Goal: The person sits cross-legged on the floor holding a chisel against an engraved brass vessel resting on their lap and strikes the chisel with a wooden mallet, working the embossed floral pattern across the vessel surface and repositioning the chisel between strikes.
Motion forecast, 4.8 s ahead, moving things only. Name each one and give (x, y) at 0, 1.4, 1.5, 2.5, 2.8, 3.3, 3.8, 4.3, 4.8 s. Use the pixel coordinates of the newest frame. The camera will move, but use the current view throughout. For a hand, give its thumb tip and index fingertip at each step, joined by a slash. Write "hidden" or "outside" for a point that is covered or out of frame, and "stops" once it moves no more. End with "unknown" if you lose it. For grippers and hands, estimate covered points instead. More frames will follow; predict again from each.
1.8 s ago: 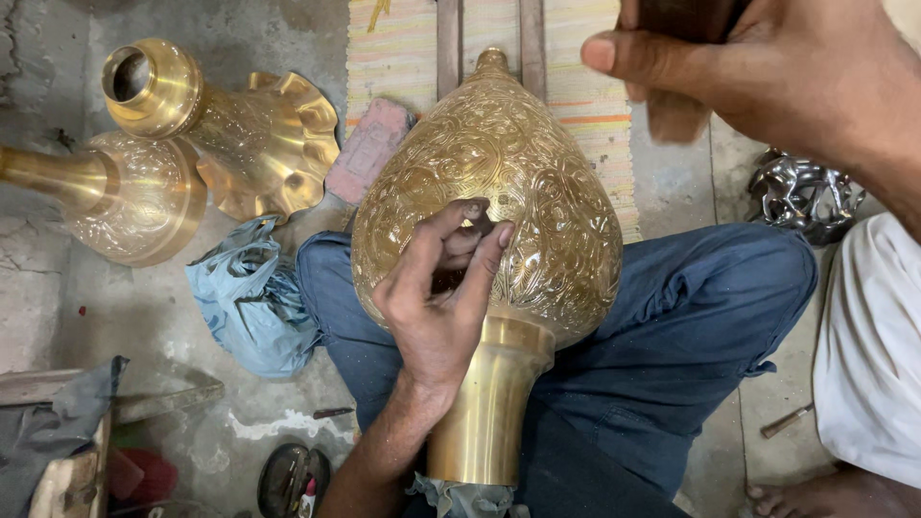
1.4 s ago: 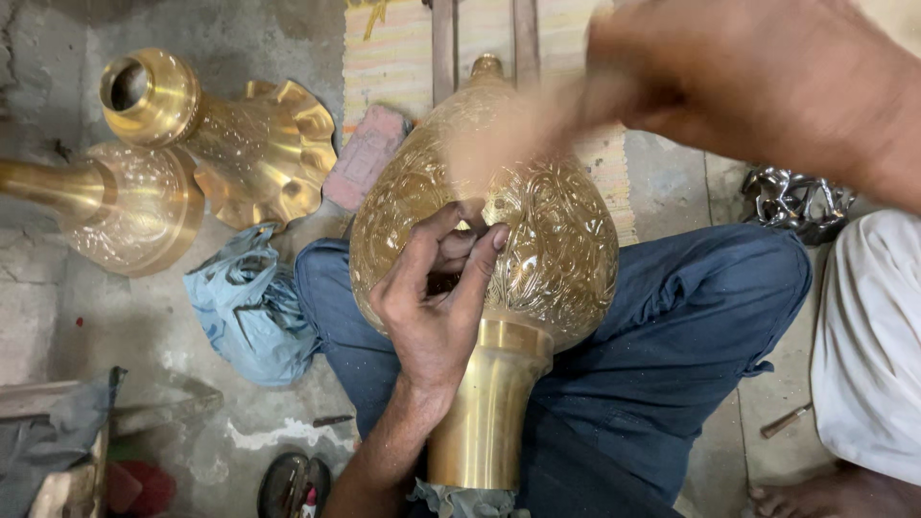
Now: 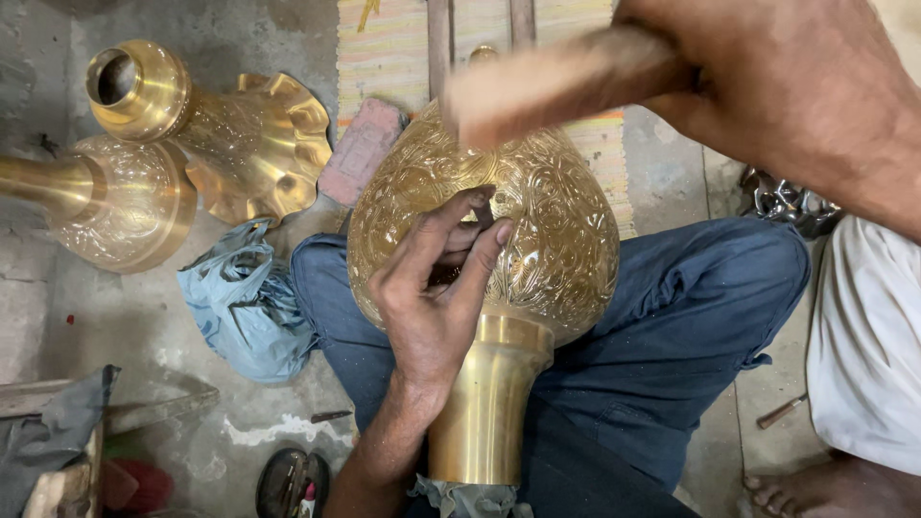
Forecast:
wooden block mallet: (561, 83) (555, 158) (555, 80) (536, 94) (538, 99) (529, 165) (527, 140) (524, 157) (543, 174)
small steel chisel: (484, 213) (484, 230) (478, 217) (474, 221) (474, 229) (476, 242) (473, 239) (472, 245) hidden
left hand: (500, 233)/(472, 197) (500, 240)/(476, 213) (494, 238)/(469, 203) (494, 241)/(471, 204) (492, 245)/(462, 211) (492, 246)/(461, 220) (494, 253)/(462, 233) (490, 258)/(460, 238) (491, 252)/(458, 228)
right hand: (650, 94)/(645, 33) (643, 144)/(635, 81) (639, 145)/(639, 75) (629, 149)/(626, 74) (624, 151)/(620, 75) (621, 139)/(623, 87) (615, 151)/(622, 93) (626, 153)/(623, 88) (629, 126)/(631, 90)

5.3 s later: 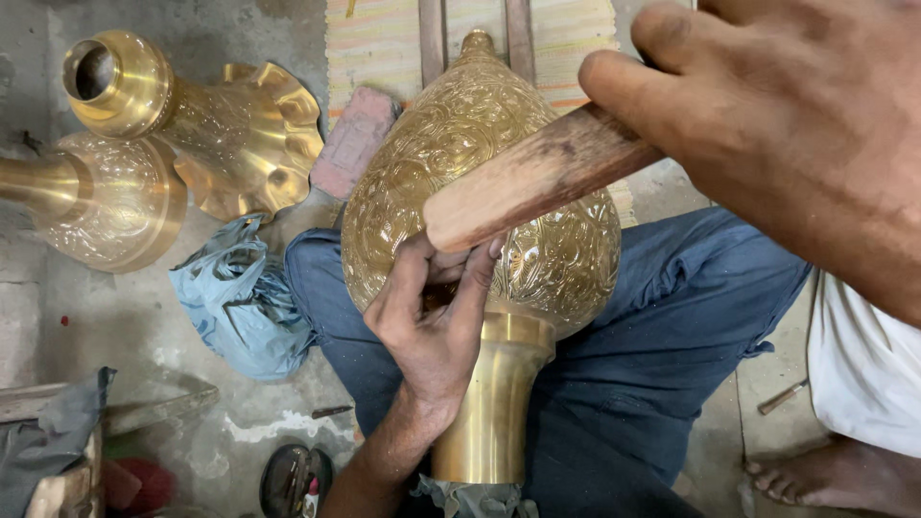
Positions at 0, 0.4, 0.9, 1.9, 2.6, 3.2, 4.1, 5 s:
wooden block mallet: (535, 176) (535, 197) (540, 187) (547, 89) (552, 120) (592, 148) (577, 177) (603, 191)
small steel chisel: hidden hidden hidden (470, 246) (478, 250) (353, 229) (473, 252) (492, 238)
left hand: (486, 248)/(453, 245) (487, 254)/(448, 239) (485, 254)/(452, 240) (487, 260)/(458, 240) (493, 261)/(465, 236) (384, 233)/(341, 211) (490, 260)/(463, 241) (517, 259)/(514, 219)
right hand: (637, 107)/(639, 78) (637, 135)/(624, 86) (652, 113)/(644, 93) (612, 155)/(620, 93) (647, 161)/(651, 103) (658, 153)/(681, 127) (626, 191)/(625, 144) (670, 192)/(688, 161)

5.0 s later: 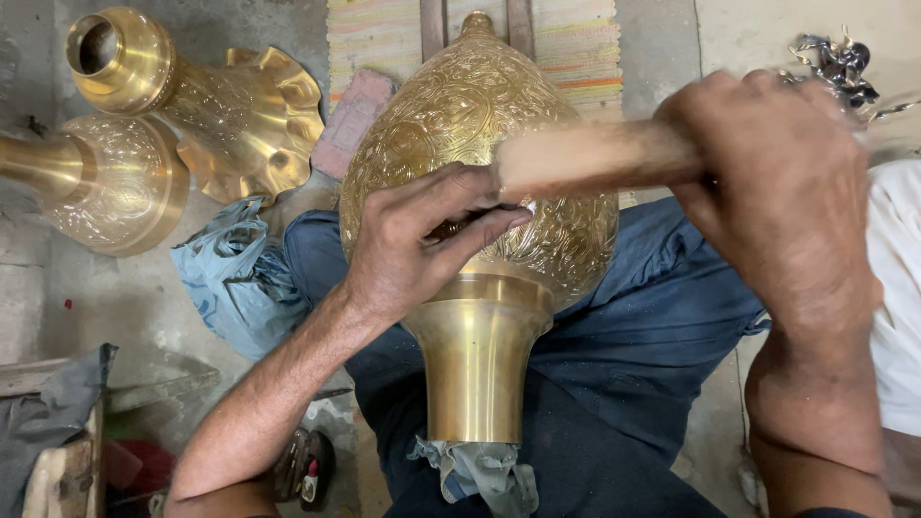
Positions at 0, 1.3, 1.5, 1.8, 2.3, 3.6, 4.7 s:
wooden block mallet: (600, 158) (602, 178) (624, 154) (603, 173) (632, 158) (676, 142) (596, 141)
small steel chisel: (489, 206) (475, 219) (506, 197) (476, 218) (507, 201) (526, 202) (467, 173)
left hand: (514, 228)/(511, 186) (505, 224)/(506, 178) (508, 224)/(505, 175) (511, 227)/(507, 177) (514, 227)/(512, 183) (515, 230)/(521, 182) (490, 195)/(476, 154)
right hand: (668, 158)/(685, 123) (675, 172)/(695, 138) (675, 156)/(690, 111) (664, 165)/(689, 133) (683, 159)/(694, 124) (658, 166)/(695, 140) (652, 183)/(676, 156)

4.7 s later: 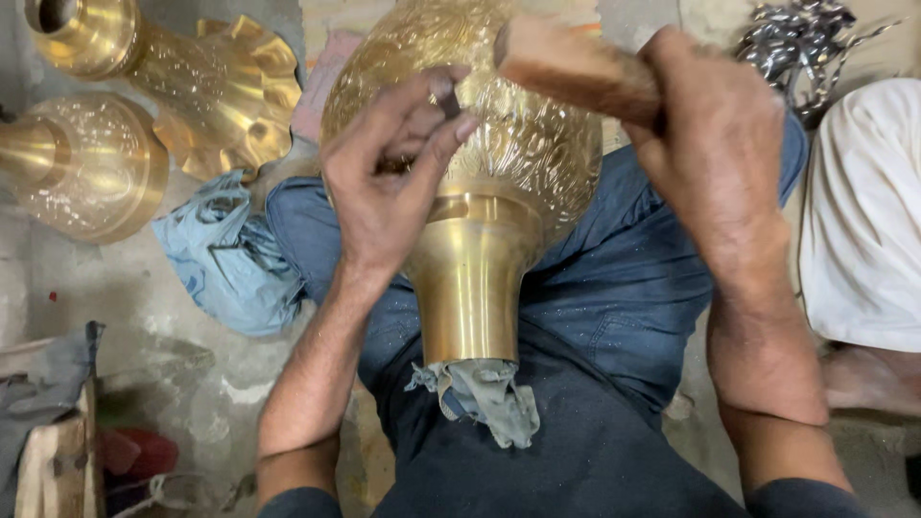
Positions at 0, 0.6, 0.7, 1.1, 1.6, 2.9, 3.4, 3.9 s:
wooden block mallet: (578, 69) (572, 86) (567, 87) (549, 72) (553, 93) (576, 105) (593, 110) (616, 107)
small steel chisel: (448, 102) (464, 137) (459, 133) (468, 148) hidden hidden hidden hidden
large engraved teardrop brass vessel: (463, 132) (463, 143) (463, 140) (463, 141) (461, 143) (462, 147) stops
left hand: (472, 126)/(455, 78) (479, 153)/(460, 122) (476, 151)/(452, 121) (476, 157)/(450, 129) (472, 159)/(454, 131) (483, 171)/(459, 129) (490, 169)/(465, 130) (480, 174)/(461, 131)
right hand: (638, 111)/(660, 74) (626, 114)/(642, 85) (637, 111)/(641, 76) (674, 76)/(667, 35) (658, 64)/(648, 20) (690, 93)/(669, 45) (701, 87)/(679, 51) (694, 89)/(694, 41)

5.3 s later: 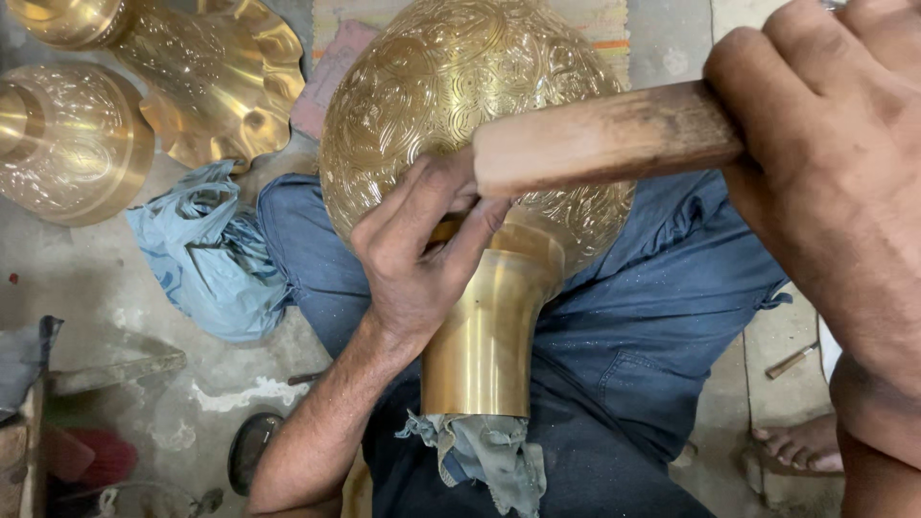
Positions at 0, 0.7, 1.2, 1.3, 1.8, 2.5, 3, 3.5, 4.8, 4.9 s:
wooden block mallet: (607, 138) (624, 131) (612, 114) (622, 111) (839, 121) (750, 126) (772, 98) (629, 143) (744, 104) (660, 128)
left hand: (505, 191)/(481, 154) (505, 195)/(487, 157) (520, 189)/(527, 137) (520, 186)/(530, 134) (518, 198)/(528, 148) (525, 195)/(533, 140) (525, 195)/(532, 145) (527, 195)/(531, 146) (530, 186)/(539, 132) (530, 187)/(534, 134)
right hand: (740, 133)/(737, 102) (745, 150)/(747, 91) (663, 149)/(684, 109) (661, 152)/(683, 103) (697, 154)/(734, 129) (691, 145)/(732, 113) (690, 146)/(734, 115) (703, 159)/(727, 126) (702, 144)/(722, 115) (706, 149)/(725, 116)

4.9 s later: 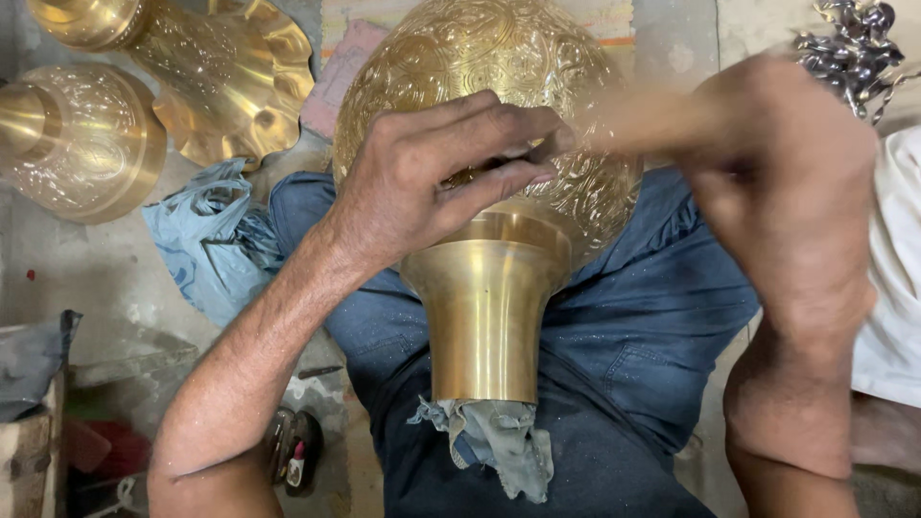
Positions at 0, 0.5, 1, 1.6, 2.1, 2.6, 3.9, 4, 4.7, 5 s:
wooden block mallet: (665, 122) (635, 135) (637, 134) (779, 74) (761, 86) (642, 118) (642, 111) (769, 80) (717, 111) (644, 134)
small steel chisel: (544, 148) (515, 159) (514, 157) (546, 150) (549, 141) (526, 149) (533, 145) (548, 136) (554, 139) (533, 146)
left hand: (538, 180)/(542, 128) (533, 177)/(540, 127) (532, 177)/(537, 121) (533, 180)/(547, 119) (537, 176)/(544, 127) (534, 175)/(542, 119) (531, 170)/(533, 108) (532, 169)/(535, 111) (536, 172)/(554, 110) (534, 171)/(549, 112)
right hand: (709, 142)/(728, 109) (691, 127)/(728, 108) (705, 137)/(732, 106) (721, 129)/(729, 98) (696, 128)/(739, 108) (724, 140)/(748, 126) (708, 115)/(735, 105) (716, 118)/(742, 109) (696, 129)/(722, 115) (711, 156)/(750, 130)

